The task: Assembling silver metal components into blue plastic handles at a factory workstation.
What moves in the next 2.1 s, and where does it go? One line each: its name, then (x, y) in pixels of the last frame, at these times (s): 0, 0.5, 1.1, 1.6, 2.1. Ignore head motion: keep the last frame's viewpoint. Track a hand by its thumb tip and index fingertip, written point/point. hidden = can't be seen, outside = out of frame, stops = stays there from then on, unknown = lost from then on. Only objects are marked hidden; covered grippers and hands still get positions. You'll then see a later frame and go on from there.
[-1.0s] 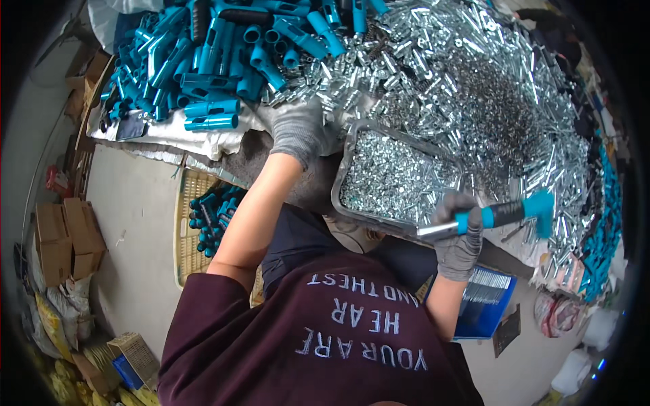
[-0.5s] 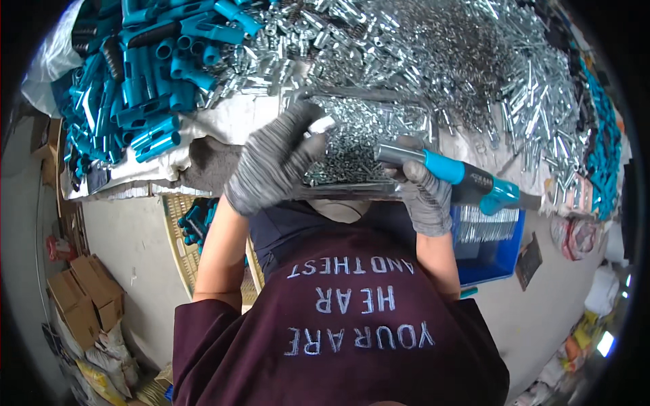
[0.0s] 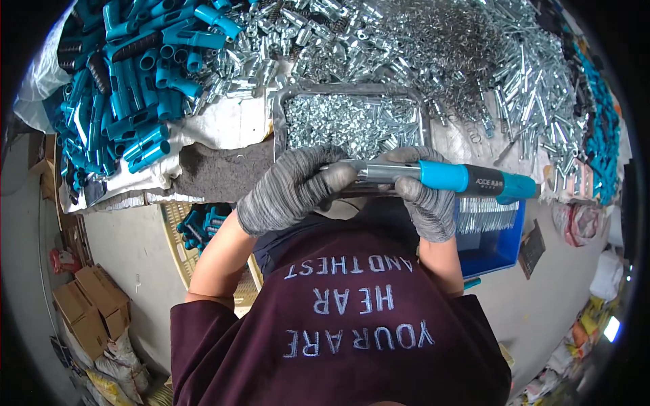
blue and black handle with silver metal tube: (457, 178) (461, 184) (467, 174) (487, 175) (460, 173)
small silver cylindrical metal insert: (350, 168) (359, 172) (371, 157) hidden hidden
left hand: (348, 171)/(345, 176) (349, 153)/(340, 180) (360, 173)/(354, 130) (96, 138)/(80, 144) (97, 160)/(97, 150)
right hand: (398, 184)/(389, 156) (403, 184)/(394, 157) (417, 169)/(406, 145) (456, 155)/(447, 143) (405, 160)/(402, 151)

